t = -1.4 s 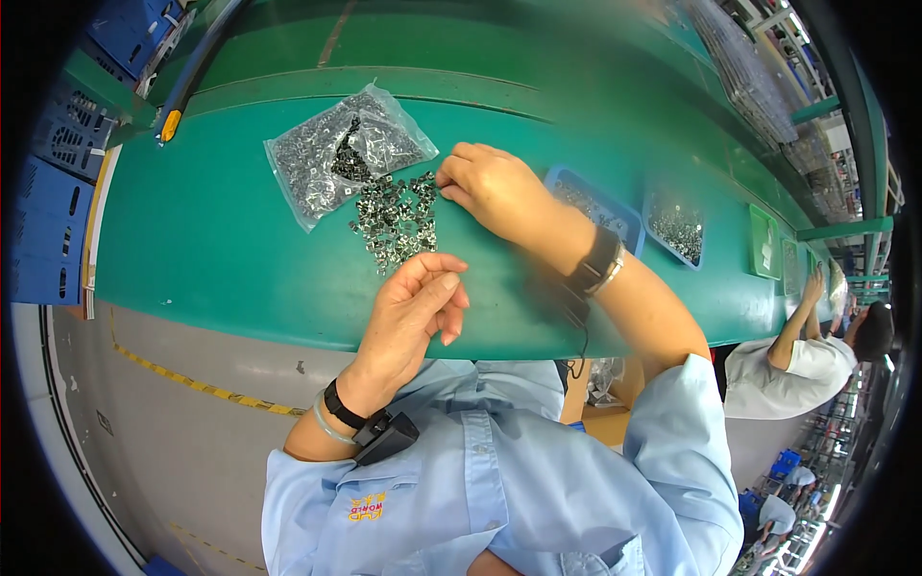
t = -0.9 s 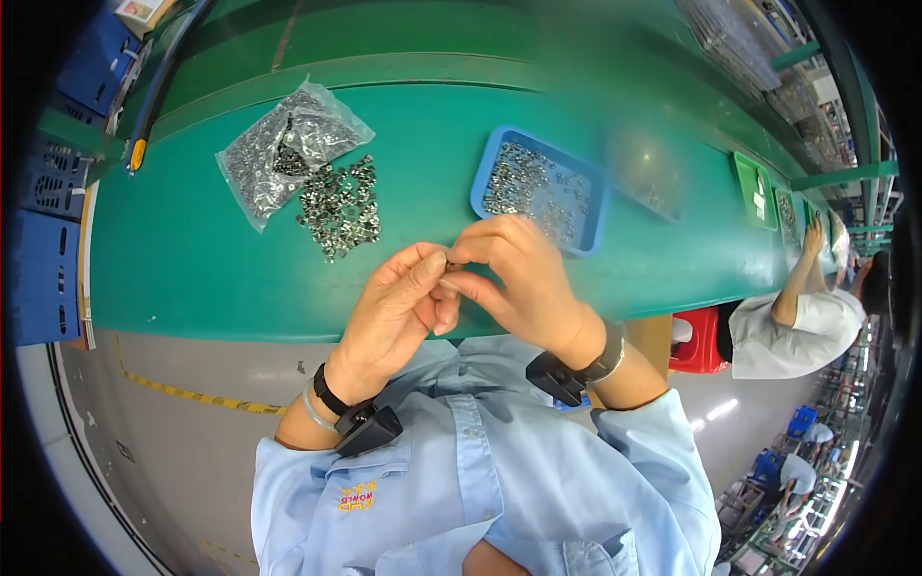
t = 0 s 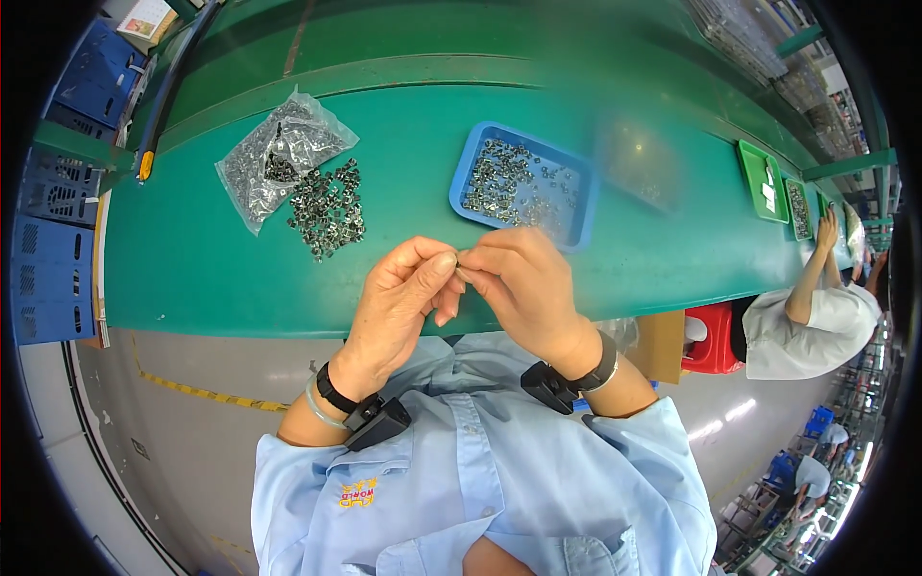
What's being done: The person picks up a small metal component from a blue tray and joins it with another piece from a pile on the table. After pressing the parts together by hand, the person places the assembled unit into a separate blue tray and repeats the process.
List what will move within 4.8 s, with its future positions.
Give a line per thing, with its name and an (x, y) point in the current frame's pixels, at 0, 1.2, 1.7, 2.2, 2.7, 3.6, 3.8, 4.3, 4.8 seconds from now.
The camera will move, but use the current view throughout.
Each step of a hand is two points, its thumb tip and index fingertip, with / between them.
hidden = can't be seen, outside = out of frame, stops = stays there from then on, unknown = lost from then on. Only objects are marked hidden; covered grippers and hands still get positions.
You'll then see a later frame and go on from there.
small dark metal component: (458, 262) (474, 276) (472, 273) (472, 274) (470, 269) hidden hidden hidden hidden
small dark metal component: hidden hidden hidden hidden hidden (383, 182) (405, 209) (411, 237) (420, 247)
left hand: (442, 256)/(455, 263) (454, 264)/(465, 270) (457, 259)/(457, 271) (452, 256)/(460, 274) (453, 257)/(462, 266) (370, 247)/(384, 237) (384, 235)/(397, 224) (392, 236)/(410, 235) (402, 249)/(424, 242)
right hand: (467, 276)/(470, 262) (480, 283)/(485, 273) (473, 282)/(478, 270) (475, 282)/(480, 269) (476, 271)/(482, 263) (394, 189)/(387, 175) (416, 214)/(401, 193) (423, 246)/(400, 213) (432, 258)/(427, 238)

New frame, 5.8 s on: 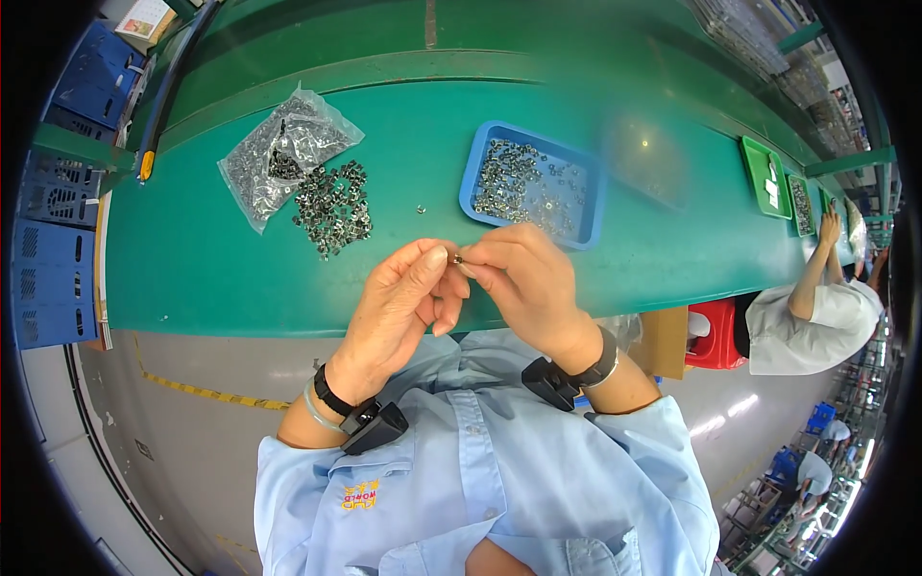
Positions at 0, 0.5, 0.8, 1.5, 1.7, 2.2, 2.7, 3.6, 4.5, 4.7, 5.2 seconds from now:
small dark metal component: (457, 258) (469, 266) (477, 266) (486, 275) (485, 279) (489, 273) (512, 239) hidden hidden hidden hidden
small dark metal component: (421, 209) (421, 209) (421, 209) (421, 209) (421, 209) (421, 209) (421, 209) (442, 244) (447, 248) (453, 251) (455, 257)
left hand: (437, 252)/(453, 257) (454, 259)/(459, 267) (457, 258)/(464, 266) (462, 266)/(476, 266) (465, 267)/(477, 270) (465, 259)/(476, 272) (442, 246)/(449, 251) (433, 249)/(435, 240) (432, 245)/(443, 234) (438, 248)/(453, 247) (437, 248)/(458, 256)
right hand: (468, 270)/(471, 257) (476, 280)/(480, 266) (483, 278)/(486, 265) (488, 284)/(498, 271) (490, 287)/(496, 273) (488, 284)/(495, 272) (514, 251)/(520, 238) (467, 262)/(464, 236) (461, 262)/(465, 248) (466, 264)/(469, 248) (466, 267)/(467, 251)

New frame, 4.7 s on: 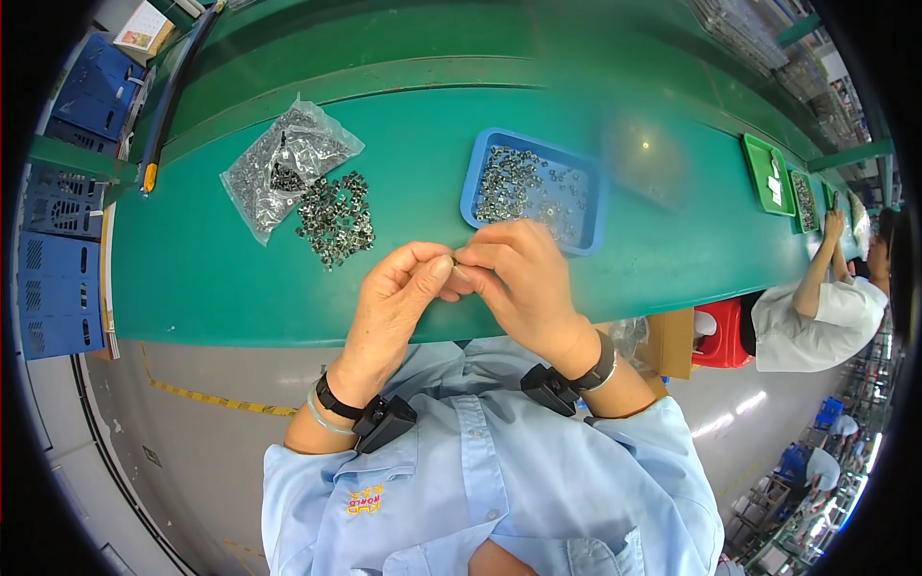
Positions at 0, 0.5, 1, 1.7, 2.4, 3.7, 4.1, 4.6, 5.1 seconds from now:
small dark metal component: (454, 261) (455, 267) (459, 270) (466, 273) (469, 284) hidden hidden hidden hidden
small dark metal component: hidden hidden hidden hidden hidden hidden hidden (386, 188) (440, 259)
left hand: (438, 259)/(454, 257) (438, 259)/(459, 266) (442, 265)/(462, 272) (450, 268)/(456, 275) (444, 273)/(457, 279) (465, 268)/(472, 273) (405, 268)/(420, 269) (382, 264)/(400, 258) (422, 262)/(449, 258)
right hand: (467, 273)/(469, 258) (467, 276)/(467, 261) (470, 280)/(469, 267) (474, 287)/(476, 270) (475, 291)/(477, 278) (483, 282)/(488, 271) (463, 186)/(457, 172) (395, 195)/(391, 185) (453, 267)/(437, 248)

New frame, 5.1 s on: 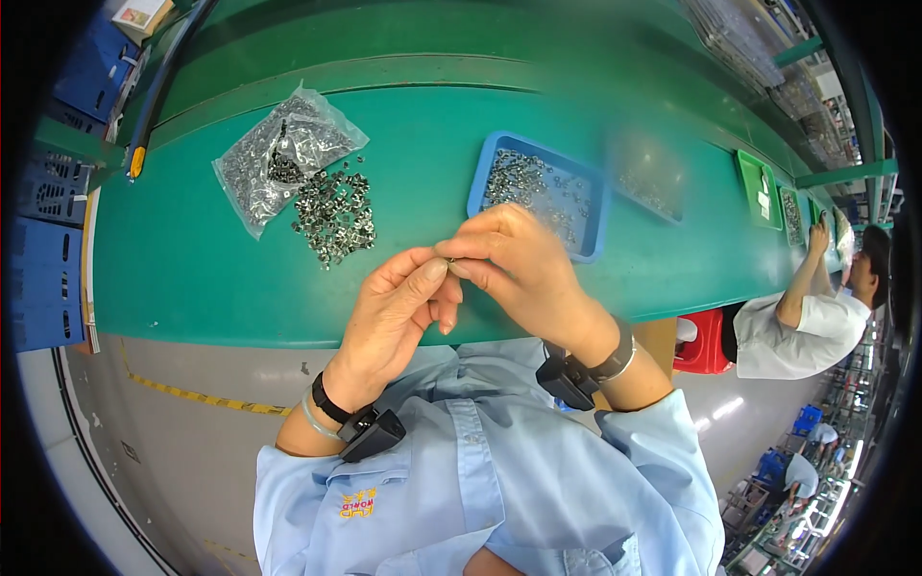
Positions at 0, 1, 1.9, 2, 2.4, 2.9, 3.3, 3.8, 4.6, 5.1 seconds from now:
small dark metal component: (449, 262) (468, 267) (475, 274) (478, 276) (479, 279) (487, 274) (492, 282) (490, 285) (505, 285) (499, 288)
left hand: (431, 264)/(457, 261) (452, 262)/(472, 261) (457, 269)/(473, 272) (460, 271)/(473, 275) (462, 272)/(471, 276) (470, 267)/(474, 274) (469, 269)/(481, 278) (472, 273)/(483, 282) (486, 264)/(493, 284) (488, 272)/(491, 287)
right hand: (461, 271)/(448, 251) (480, 273)/(484, 257) (487, 283)/(491, 273) (488, 283)/(491, 272) (483, 288)/(490, 276) (489, 283)/(496, 270) (492, 291)/(500, 276) (495, 292)/(500, 281) (500, 293)/(511, 282) (499, 295)/(508, 286)

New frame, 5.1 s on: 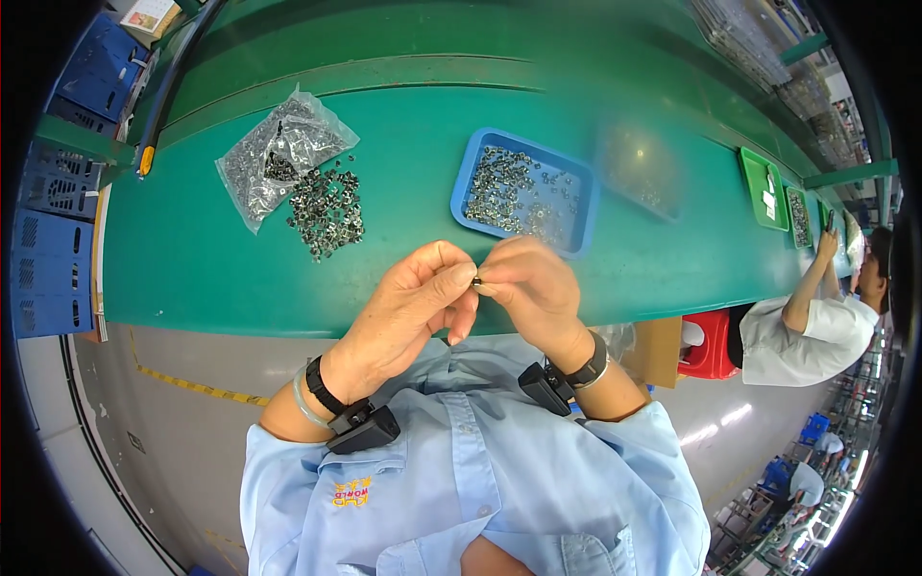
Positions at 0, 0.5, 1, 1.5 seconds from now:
small dark metal component: (350, 157) (350, 157) (350, 157) (356, 176)
left hand: (463, 264)/(468, 280) (464, 265)/(471, 278) (399, 262)/(412, 262) (348, 243)/(371, 241)
right hand: (478, 288)/(486, 280) (478, 291)/(486, 278) (425, 167)/(419, 153) (369, 181)/(368, 171)

